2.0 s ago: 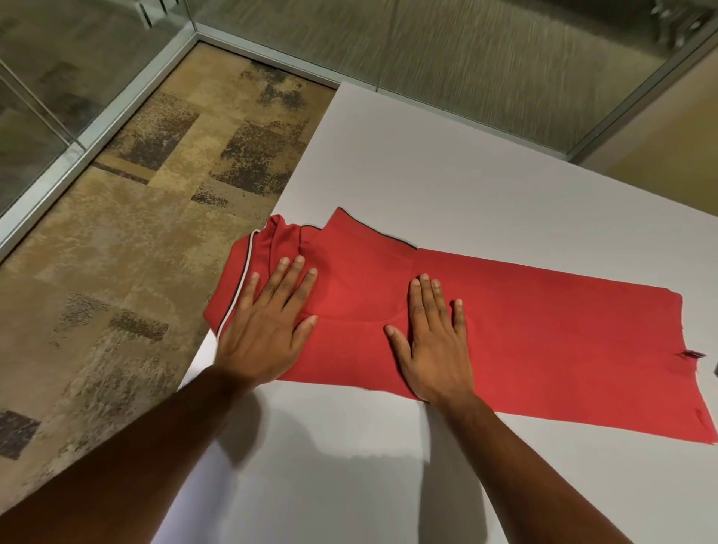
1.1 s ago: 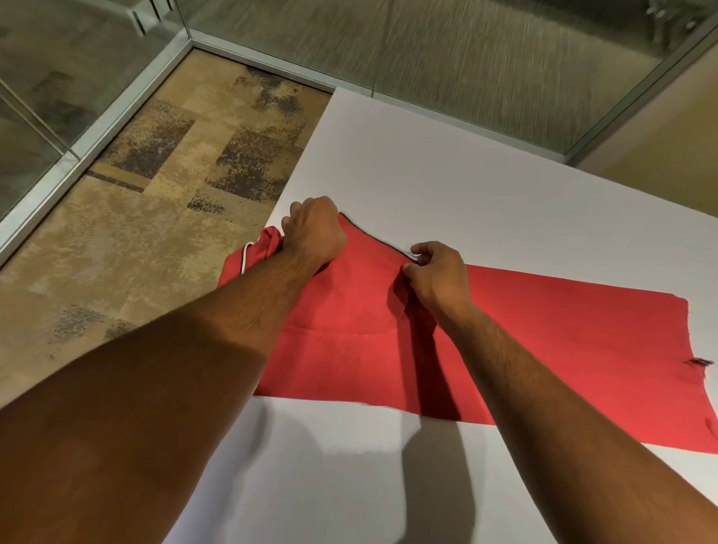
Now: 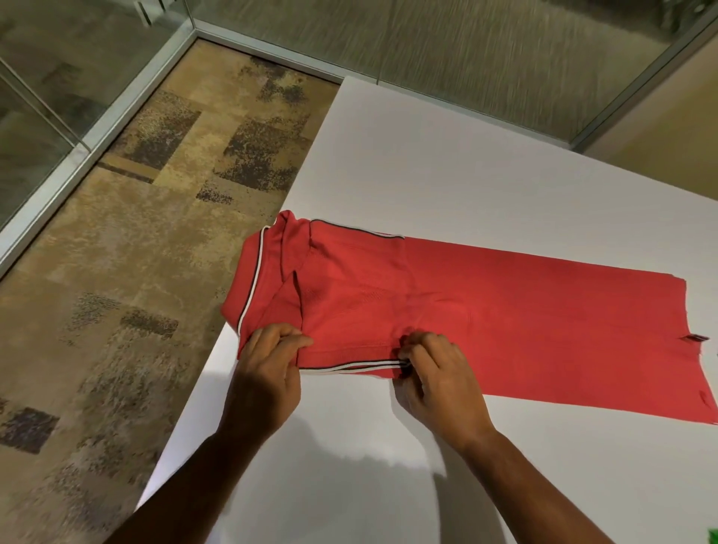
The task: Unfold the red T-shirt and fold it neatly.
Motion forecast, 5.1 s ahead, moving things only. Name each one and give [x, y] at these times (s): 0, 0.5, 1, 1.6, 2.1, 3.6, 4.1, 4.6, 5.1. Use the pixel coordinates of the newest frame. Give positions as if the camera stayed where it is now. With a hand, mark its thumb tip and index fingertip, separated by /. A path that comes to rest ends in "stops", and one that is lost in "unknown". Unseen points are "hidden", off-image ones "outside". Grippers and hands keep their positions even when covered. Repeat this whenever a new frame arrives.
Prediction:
left hand: [278, 359]/[304, 339] [307, 311]/[301, 298] [345, 271]/[338, 270] [324, 222]/[312, 207] [314, 257]/[301, 240] [362, 310]/[366, 283] [350, 315]/[333, 268] [377, 305]/[366, 267] [411, 301]/[402, 266]
right hand: [414, 372]/[408, 361] [408, 335]/[422, 321] [378, 312]/[385, 295] [415, 247]/[418, 239] [397, 254]/[407, 247] [377, 318]/[373, 297] [390, 324]/[410, 284] [445, 318]/[461, 283] [494, 317]/[514, 284]

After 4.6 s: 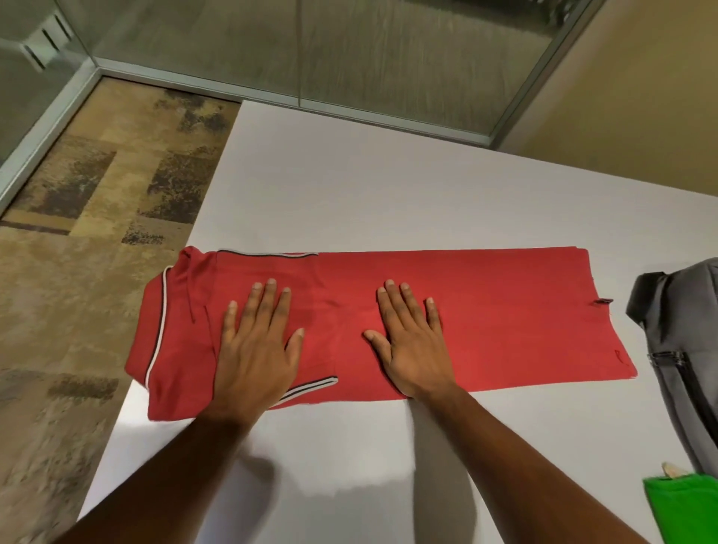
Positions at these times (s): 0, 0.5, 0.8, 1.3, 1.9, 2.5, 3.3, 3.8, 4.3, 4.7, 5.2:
left hand: [297, 329]/[282, 291] [332, 318]/[320, 283] [334, 316]/[321, 283] [417, 311]/[404, 275] [439, 313]/[429, 277] [452, 318]/[442, 281] [400, 295]/[383, 257] [282, 302]/[272, 268] [201, 255]/[183, 248] [176, 253]/[186, 249] [169, 254]/[181, 251]
right hand: [369, 328]/[382, 290] [417, 318]/[434, 281] [462, 304]/[479, 273] [461, 300]/[472, 269] [490, 315]/[499, 280] [538, 292]/[557, 272] [457, 273]/[472, 248] [305, 307]/[310, 274] [305, 309]/[311, 276] [226, 299]/[229, 261] [226, 302]/[231, 266]

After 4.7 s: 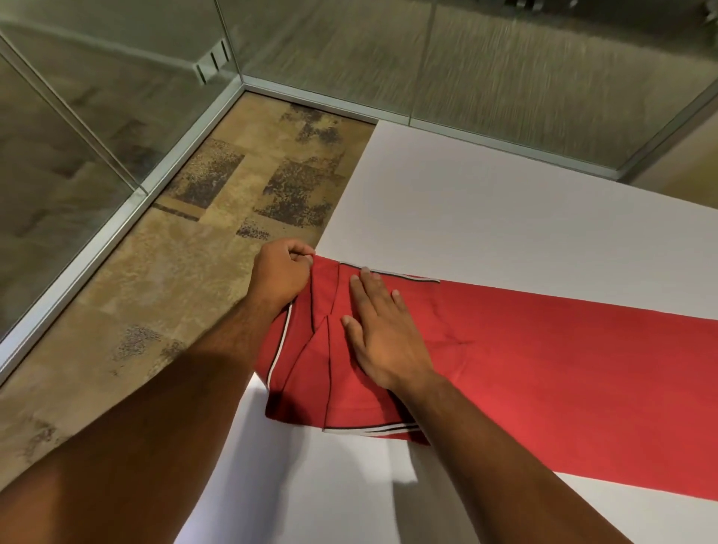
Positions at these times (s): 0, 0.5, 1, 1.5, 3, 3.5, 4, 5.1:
red polo T-shirt: [499, 370] [497, 370] [493, 368] [498, 368] [431, 346] [431, 346] [431, 346] [458, 363]
left hand: [306, 259]/[315, 257] [301, 259]/[311, 258] [288, 353]/[288, 361] [283, 379]/[286, 373] [517, 362]/[505, 318] [630, 386]/[600, 338] outside outside
right hand: [349, 314]/[355, 276] [349, 316]/[355, 280] [337, 339]/[343, 301] [330, 360]/[350, 312] [658, 406]/[687, 375] outside outside outside

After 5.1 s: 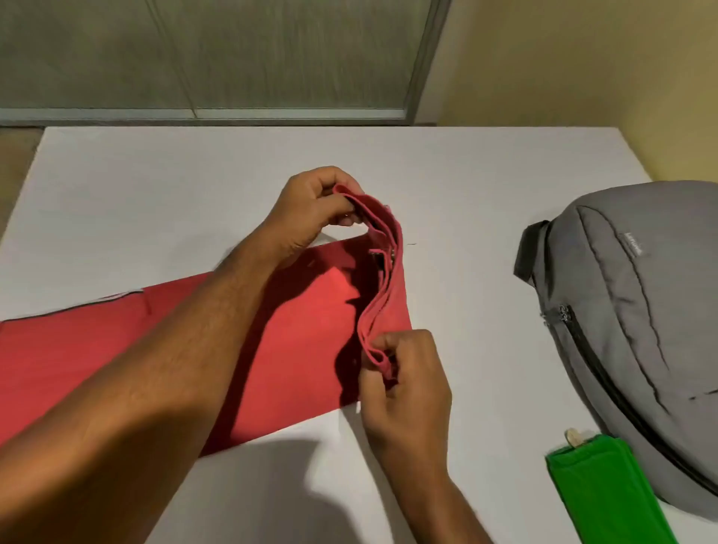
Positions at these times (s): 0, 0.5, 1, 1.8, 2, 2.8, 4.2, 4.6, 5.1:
red polo T-shirt: [241, 353] [194, 363] [176, 368] [104, 391] [104, 391] [104, 391] [154, 382] [162, 376] [146, 380]
left hand: [355, 212]/[366, 202] [233, 277]/[225, 254] [208, 274]/[191, 263] [233, 292]/[227, 262] [272, 302]/[277, 269] [274, 337]/[257, 295] outside outside outside
right hand: [382, 362]/[377, 356] [280, 427]/[274, 423] [242, 448]/[228, 441] [262, 352]/[255, 340] [291, 298]/[289, 265] [306, 337]/[311, 293] outside outside outside

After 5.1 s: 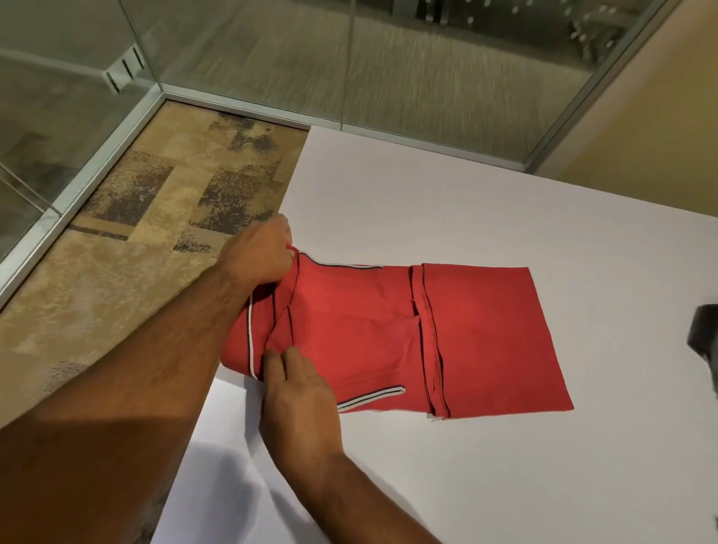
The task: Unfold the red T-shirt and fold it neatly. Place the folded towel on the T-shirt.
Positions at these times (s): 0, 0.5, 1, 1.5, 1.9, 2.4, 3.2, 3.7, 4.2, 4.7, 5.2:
red polo T-shirt: [398, 337] [474, 334] [496, 349] [486, 343] [498, 339] [484, 339] stops
left hand: [289, 250]/[284, 243] [404, 219]/[405, 224] [550, 239]/[523, 251] [514, 270]/[506, 266] [521, 265]/[520, 263] [498, 295]/[508, 279] [477, 315]/[455, 281] [474, 348]/[464, 308] [489, 366]/[477, 318] [481, 372]/[470, 324] [641, 454]/[642, 414]
right hand: [287, 397]/[272, 370] [433, 375]/[427, 351] [563, 392]/[566, 398] [545, 379]/[547, 367] [562, 377]/[566, 364] [588, 374]/[609, 348] [491, 334]/[493, 304] [487, 349]/[500, 313] [501, 396]/[524, 359] [502, 411]/[527, 374] [655, 489]/[666, 458]

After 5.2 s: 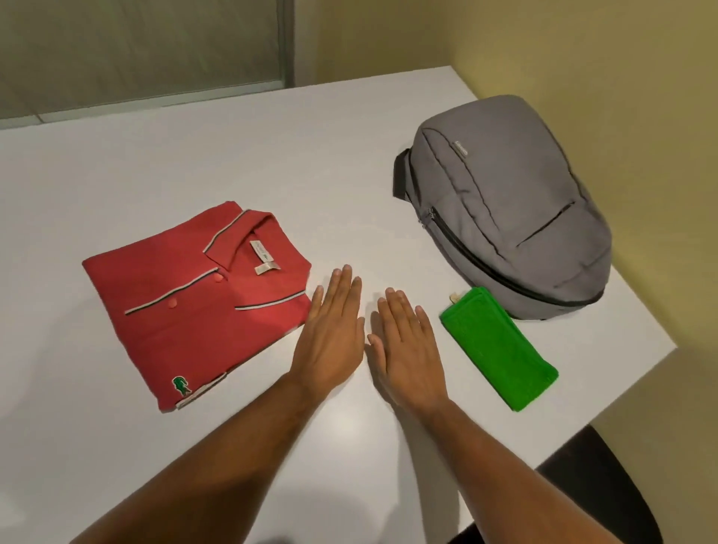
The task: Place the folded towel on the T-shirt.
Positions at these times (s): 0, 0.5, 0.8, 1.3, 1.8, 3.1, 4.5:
folded green towel: [498, 348] [502, 349] [471, 345] [403, 346] [308, 302] [212, 285] [177, 325]
left hand: [356, 314]/[352, 280] [460, 322]/[464, 293] [439, 316]/[441, 291] [377, 309]/[375, 304] [272, 253]/[269, 239] [198, 260]/[195, 235] [166, 302]/[164, 266]
right hand: [375, 333]/[383, 302] [478, 340]/[498, 324] [445, 336]/[464, 318] [414, 330]/[423, 318] [338, 307]/[346, 297] [215, 296]/[223, 257] [180, 341]/[196, 297]

